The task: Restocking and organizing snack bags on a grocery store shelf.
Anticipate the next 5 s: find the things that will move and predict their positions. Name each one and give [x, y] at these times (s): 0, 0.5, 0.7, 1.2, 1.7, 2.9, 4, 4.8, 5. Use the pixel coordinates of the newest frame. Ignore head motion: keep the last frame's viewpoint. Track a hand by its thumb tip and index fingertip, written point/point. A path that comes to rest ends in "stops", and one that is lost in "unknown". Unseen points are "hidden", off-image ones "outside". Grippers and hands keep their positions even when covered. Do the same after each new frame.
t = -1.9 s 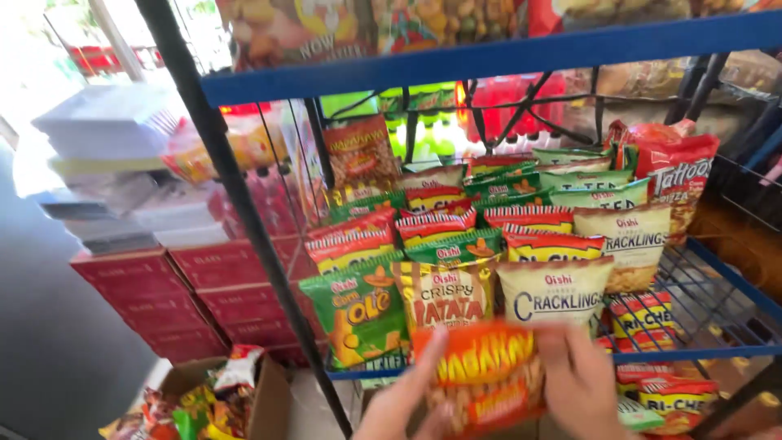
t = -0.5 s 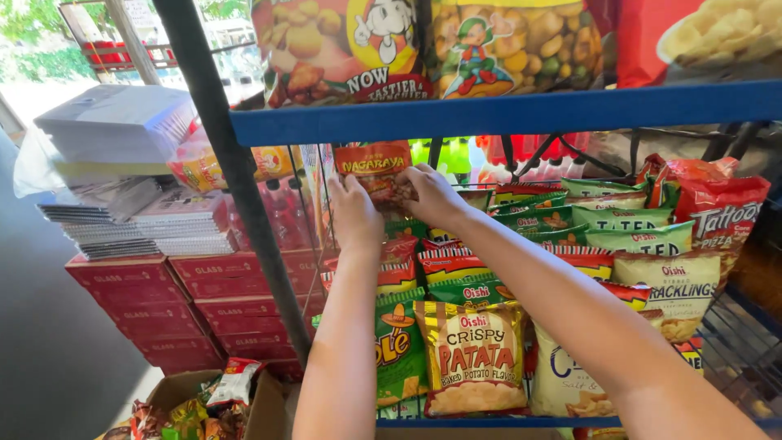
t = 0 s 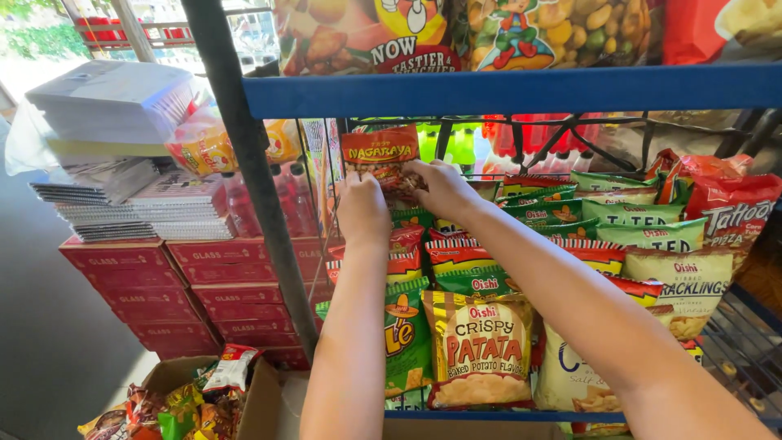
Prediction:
orange Nagaraya nut packet: [381, 163] [383, 165] [391, 169] [382, 183] [375, 194] [381, 179] hidden hidden hidden
left hand: [369, 185]/[367, 177] [368, 194]/[356, 172] [370, 198]/[357, 175] [375, 209]/[364, 200] [415, 388]/[380, 344] [395, 374]/[410, 312] outside outside outside
right hand: [414, 193]/[405, 168] [419, 196]/[406, 172] [423, 202]/[411, 179] [427, 209]/[415, 177] [408, 220]/[400, 201] [400, 158]/[405, 146] [480, 418]/[476, 409] outside outside

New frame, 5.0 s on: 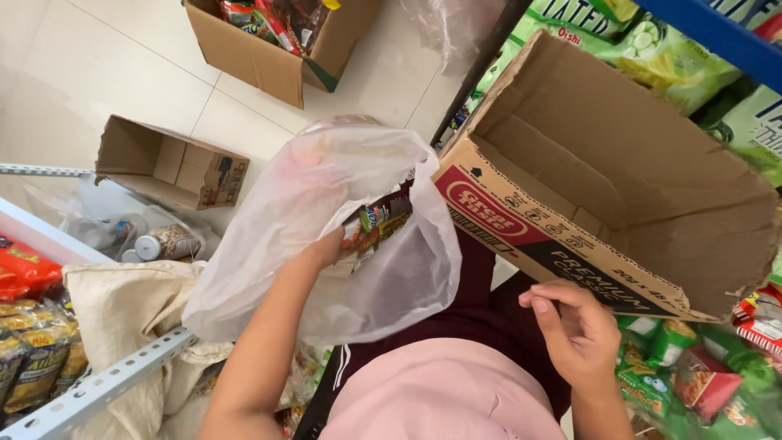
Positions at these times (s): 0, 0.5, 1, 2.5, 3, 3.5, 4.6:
orange Nagaraya nut packet: hidden [440, 284] [552, 274] [559, 295] [563, 300] [680, 295] hidden
left hand: [349, 250]/[353, 231] [421, 265]/[432, 248] [563, 304]/[566, 265] [541, 254]/[536, 261] [548, 256]/[543, 264] [569, 210]/[598, 199] unknown
right hand: [539, 301]/[538, 288] [521, 336]/[526, 263] [575, 307]/[586, 265] [637, 300]/[604, 306] [646, 305]/[610, 306] outside/[767, 287] unknown

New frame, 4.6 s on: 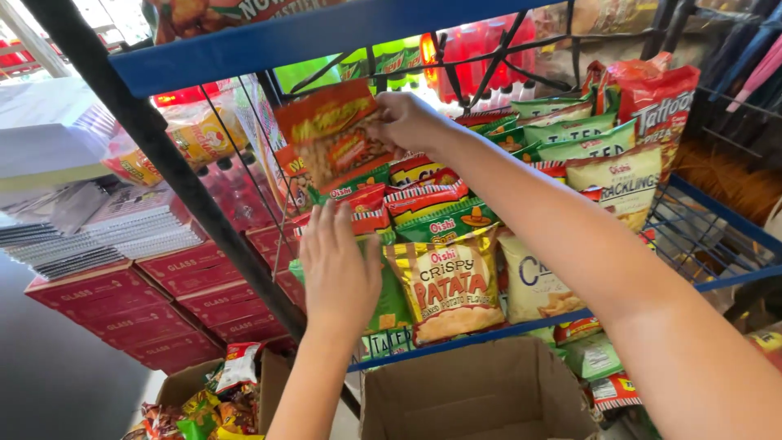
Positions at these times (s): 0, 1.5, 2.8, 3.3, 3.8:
orange Nagaraya nut packet: [334, 133] [328, 118] [319, 152] [289, 193] hidden
left hand: [368, 240]/[342, 206] [378, 199]/[347, 184] [381, 192]/[334, 180] [372, 294]/[329, 258] outside
right hand: [367, 125]/[367, 115] [361, 132]/[356, 120] [355, 147]/[357, 119] [399, 127]/[399, 129] [387, 438]/[381, 428]

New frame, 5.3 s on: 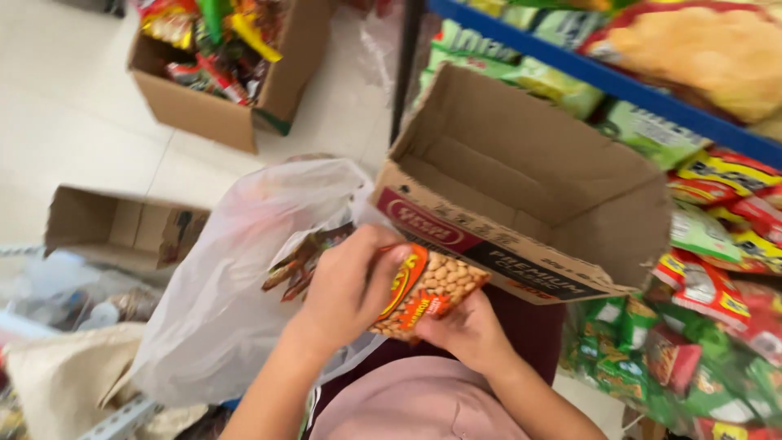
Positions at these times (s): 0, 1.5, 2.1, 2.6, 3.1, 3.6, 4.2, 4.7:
orange Nagaraya nut packet: [424, 293] [495, 250] [503, 231] [499, 244] [509, 277] [498, 285] [510, 300] [544, 297]
left hand: [401, 254]/[393, 247] [381, 217]/[427, 209] [485, 275]/[477, 258] [472, 285]/[469, 259] [497, 276]/[485, 238] [496, 271]/[494, 262] [501, 278]/[504, 279] [529, 271]/[516, 274]
right hand: [423, 326]/[425, 270] [537, 281]/[509, 265] [491, 291]/[494, 267] [555, 283]/[550, 262] [526, 302]/[553, 273] [508, 293]/[516, 280] [538, 294]/[538, 289] [608, 302]/[602, 292]

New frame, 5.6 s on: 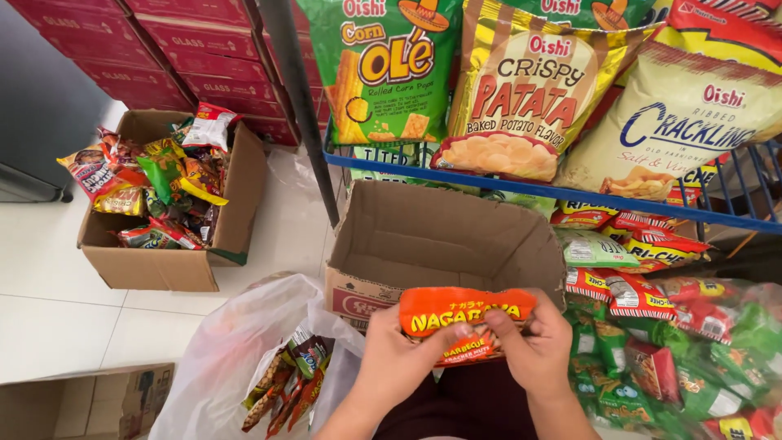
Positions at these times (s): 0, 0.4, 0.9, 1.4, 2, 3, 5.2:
orange Nagaraya nut packet: [466, 324] [451, 310] [479, 290] outside outside outside hidden
left hand: [462, 328]/[462, 312] [420, 286]/[439, 284] [435, 291]/[430, 235] [466, 52]/[486, 11] outside outside unknown
right hand: [492, 316]/[500, 304] [497, 328]/[527, 278] [525, 338]/[516, 276] [641, 77]/outside outside outside [311, 370]/[294, 367]

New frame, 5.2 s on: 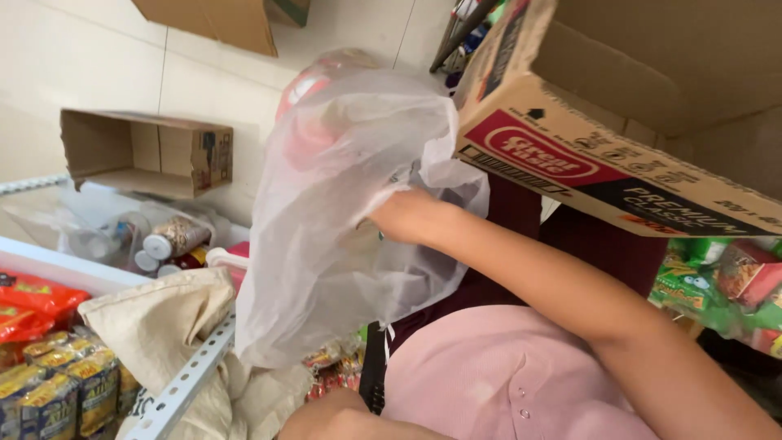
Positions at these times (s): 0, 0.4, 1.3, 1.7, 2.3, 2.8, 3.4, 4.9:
orange Nagaraya nut packet: hidden hidden [582, 283] [589, 278] [608, 281] [577, 242] [586, 243] [680, 260]
right hand: [382, 221]/[360, 212] [388, 226]/[369, 213] [658, 313]/[680, 228] [638, 264]/[614, 253] [628, 287]/[672, 255] [727, 267]/[719, 227] [595, 289]/[566, 291] [685, 304]/[653, 279]

